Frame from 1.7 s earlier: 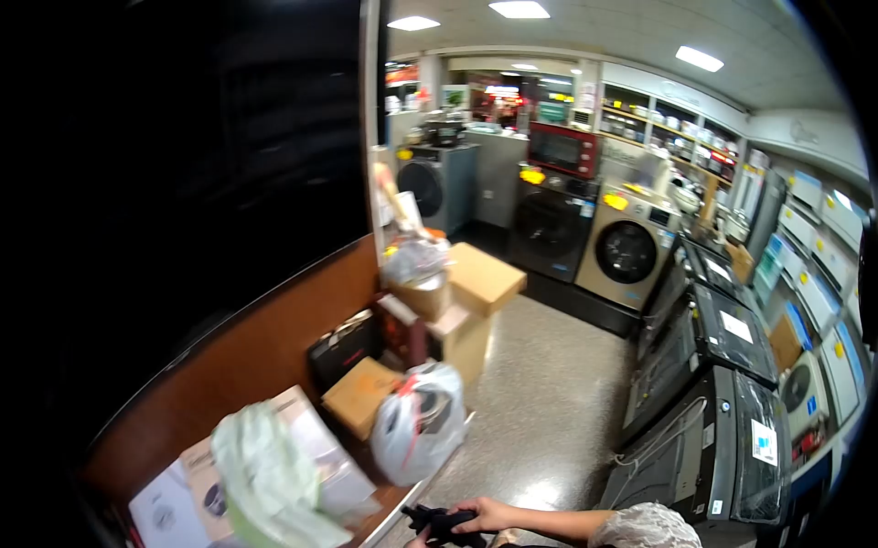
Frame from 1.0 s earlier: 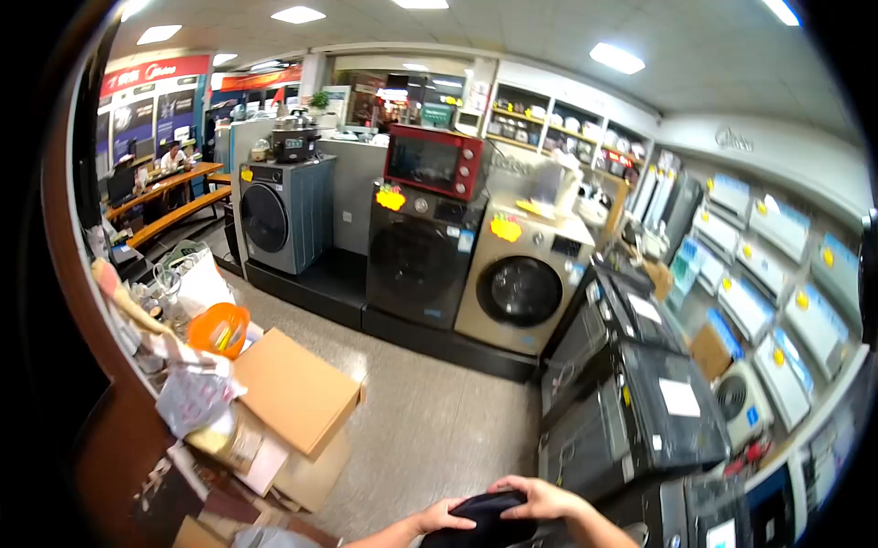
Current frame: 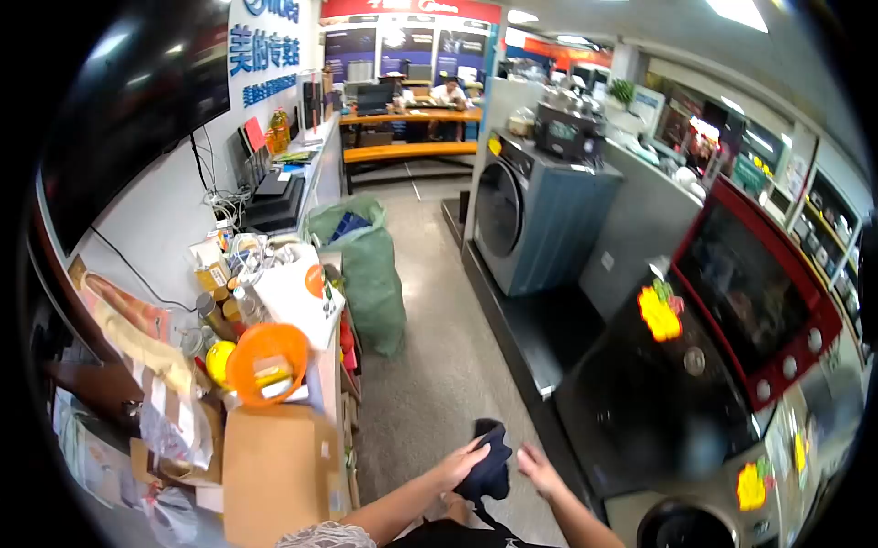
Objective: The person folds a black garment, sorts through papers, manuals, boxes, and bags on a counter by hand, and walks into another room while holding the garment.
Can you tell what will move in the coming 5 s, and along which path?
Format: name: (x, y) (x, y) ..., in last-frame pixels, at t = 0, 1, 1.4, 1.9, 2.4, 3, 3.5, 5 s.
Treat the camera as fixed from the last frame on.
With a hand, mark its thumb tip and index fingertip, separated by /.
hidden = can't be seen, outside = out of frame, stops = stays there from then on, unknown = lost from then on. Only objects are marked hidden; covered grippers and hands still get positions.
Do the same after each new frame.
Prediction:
black cloth garment: (484, 463) (456, 207) (438, 177) (394, 158) (341, 147) (315, 149) (300, 152) (303, 160)
left hand: (491, 451)/(501, 444) (441, 204)/(424, 201) (427, 175)/(425, 168) (391, 160)/(386, 159) (348, 153)/(343, 153) (330, 157)/(326, 158) (319, 147)/(310, 150) (323, 149)/(316, 155)
right hand: (521, 455)/(527, 446) (480, 204)/(478, 203) (459, 174)/(457, 176) (401, 151)/(402, 153) (341, 138)/(340, 137) (307, 152)/(304, 150) (284, 157)/(281, 155) (293, 170)/(293, 169)

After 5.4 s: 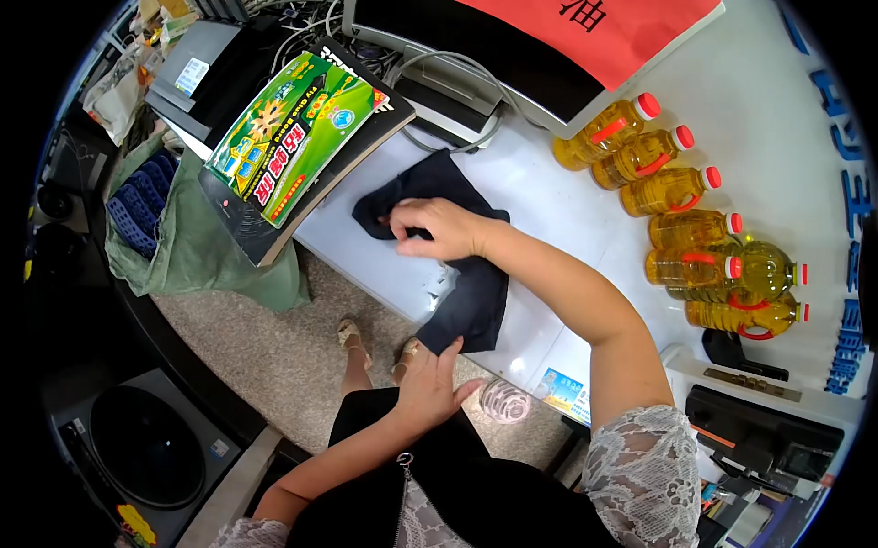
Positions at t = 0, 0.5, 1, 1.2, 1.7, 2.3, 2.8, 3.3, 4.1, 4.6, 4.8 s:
black cloth garment: (464, 267) (437, 265) (423, 278) (391, 309) (335, 359) (195, 348) (99, 263) (131, 225) (117, 228) (118, 236) (100, 226)
left hand: (478, 380)/(457, 341) (421, 366)/(411, 340) (384, 332)/(424, 306) (364, 334)/(395, 323) (330, 359)/(350, 332) (187, 336)/(206, 320) (86, 269)/(96, 252) (125, 258)/(132, 247) (116, 246)/(122, 252) (113, 247)/(124, 245) (93, 247)/(106, 246)
right hand: (406, 248)/(408, 237) (428, 299)/(408, 257) (407, 330)/(392, 309) (372, 360)/(361, 326) (418, 295)/(428, 249) (217, 377)/(210, 360) (93, 238)/(100, 238) (128, 171)/(137, 166) (116, 175)/(122, 173) (117, 192)/(120, 183) (98, 190)/(102, 181)

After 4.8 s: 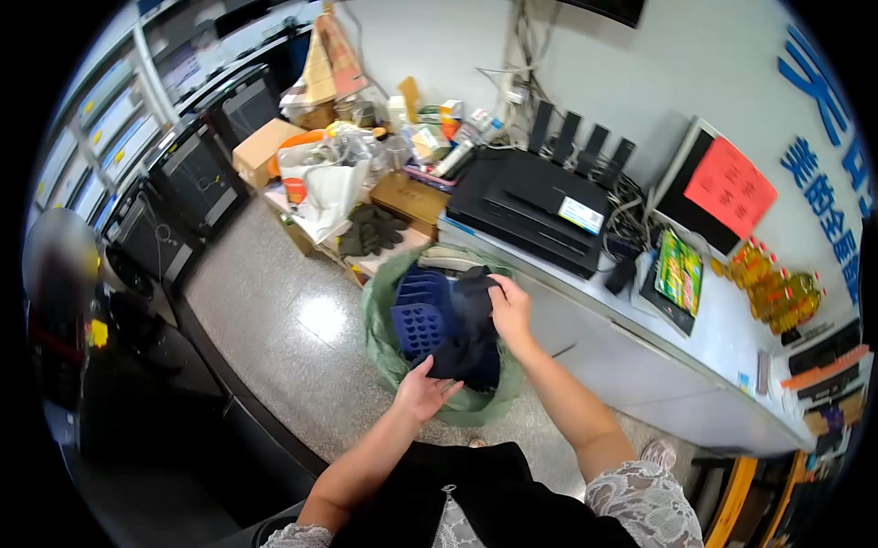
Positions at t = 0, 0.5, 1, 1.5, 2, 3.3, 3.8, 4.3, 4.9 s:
black cloth garment: (468, 329) (226, 330) (180, 303) (166, 247) (198, 152) (285, 85) (296, 84) (294, 101) (288, 107)
knotted translucent plastic bag with red print: hidden hidden (303, 93) (303, 93) (303, 93) (299, 93) (275, 126) stops
left hand: (427, 354)/(447, 354) (218, 338)/(232, 334) (167, 305)/(174, 303) (156, 246)/(160, 245) (192, 150)/(196, 151) (282, 81)/(288, 84) (290, 83)/(301, 82) (303, 94)/(301, 106) (296, 103)/(297, 111)
right hand: (487, 288)/(483, 279) (238, 328)/(237, 319) (231, 242)/(233, 240) (206, 174)/(207, 175) (234, 140)/(236, 141) (273, 89)/(275, 84) (276, 90)/(281, 88) (313, 92)/(317, 90) (303, 85)/(307, 80)

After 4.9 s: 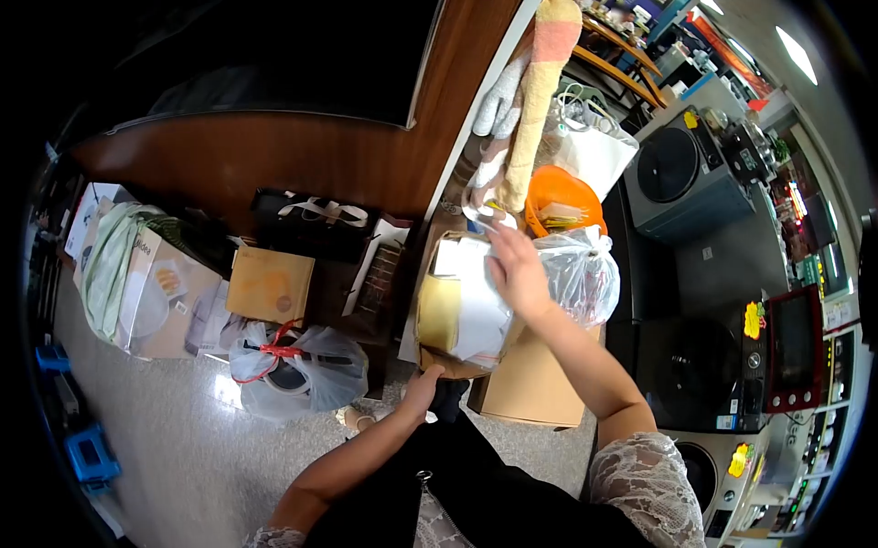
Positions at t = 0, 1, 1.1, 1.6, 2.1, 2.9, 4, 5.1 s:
small open cardboard box: (464, 304) (470, 296) (470, 297) (464, 299) (466, 295) (448, 280) (459, 285) (458, 286)
long pale green paper slip: hidden (438, 343) (444, 353) (477, 319) (476, 334) (553, 383) stops
stack of papers and plastic-sleeved manuals: (462, 297) (452, 329) (456, 336) (463, 304) (472, 290) stops
left hand: (439, 366)/(442, 363) (440, 364)/(449, 368) (439, 362)/(448, 366) (445, 365)/(449, 369) (445, 361)/(451, 363) (447, 351)/(454, 353) (456, 357)/(463, 357) (444, 356)/(452, 356)
right hand: (493, 259)/(493, 236) (465, 361)/(463, 349) (467, 369)/(462, 360) (510, 326)/(501, 317) (508, 334)/(507, 330) (534, 418)/(532, 408) (484, 318)/(491, 295) (555, 334)/(546, 333)

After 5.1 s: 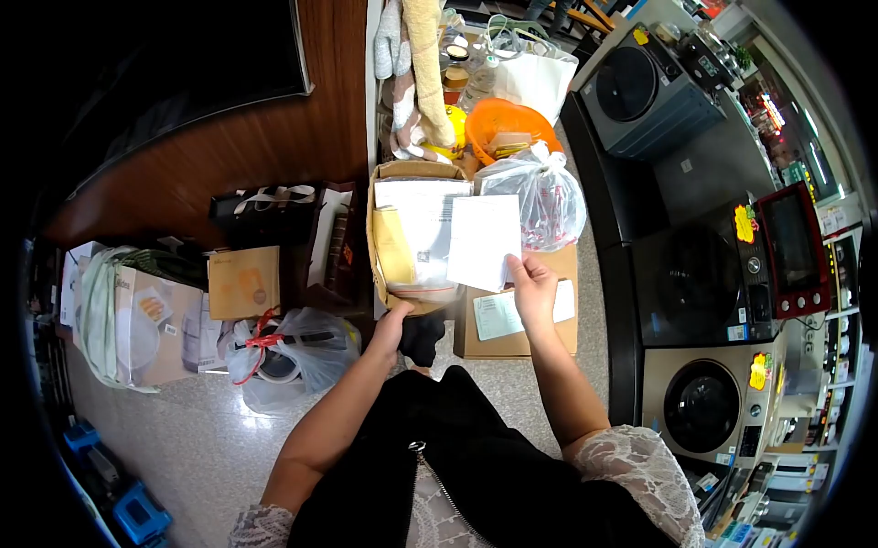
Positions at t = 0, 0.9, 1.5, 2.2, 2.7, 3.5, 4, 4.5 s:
small open cardboard box: (418, 236) (419, 235) (418, 234) (416, 233) (417, 234) (399, 223) (421, 231) (420, 228)
stack of papers and plastic-sleeved manuals: (416, 236) (419, 229) (422, 227) (382, 304) (385, 299) (474, 220) (419, 248) (538, 180)
left hand: (410, 304)/(420, 304) (410, 306)/(419, 309) (409, 302)/(420, 306) (405, 295)/(409, 287) (403, 298)/(409, 292) (410, 298)/(419, 303) stops
right hand: (512, 256)/(503, 257) (405, 264)/(412, 249) (454, 223)/(461, 206) (405, 344)/(411, 341) (409, 325)/(409, 312) (498, 220)/(503, 197) (428, 248)/(431, 236) (563, 220)/(574, 184)

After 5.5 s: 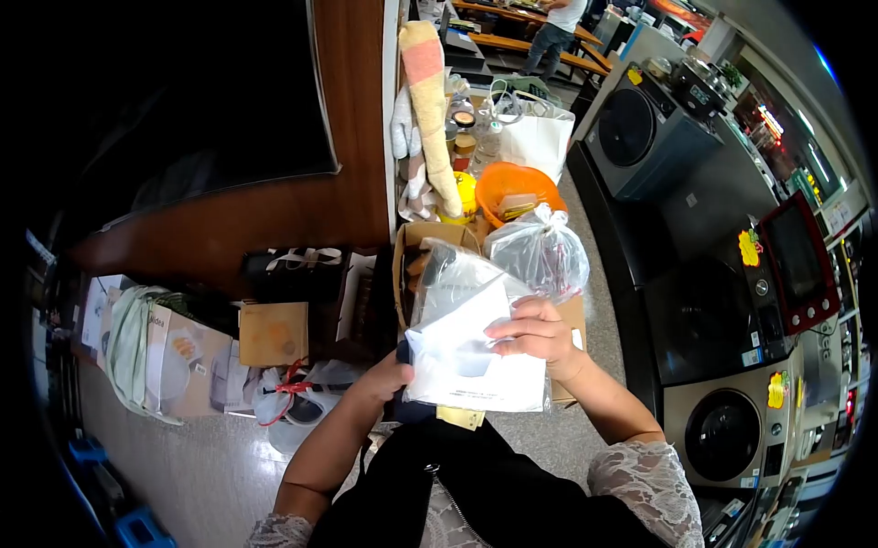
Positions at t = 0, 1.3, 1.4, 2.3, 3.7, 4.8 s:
black cloth garment: (409, 400) (249, 410) (252, 406) (312, 358) (257, 372) (649, 286)
long pale green paper slip: (578, 341) (578, 341) (578, 341) (578, 341) (534, 359) (683, 413)
stack of papers and plastic-sleeved manuals: (473, 333) (325, 423) (329, 421) (381, 401) (327, 399) (658, 342)
small white receipts: hidden (407, 261) (426, 258) (404, 385) (325, 472) (628, 377)
left hand: (401, 367)/(445, 341) (319, 463)/(314, 440) (321, 459)/(317, 435) (375, 424)/(367, 401) (300, 433)/(302, 431) (654, 348)/(637, 345)
right hand: (506, 356)/(502, 350) (415, 262)/(419, 267) (437, 260)/(440, 266) (424, 390)/(436, 385) (541, 370)/(543, 341) (687, 412)/(687, 415)

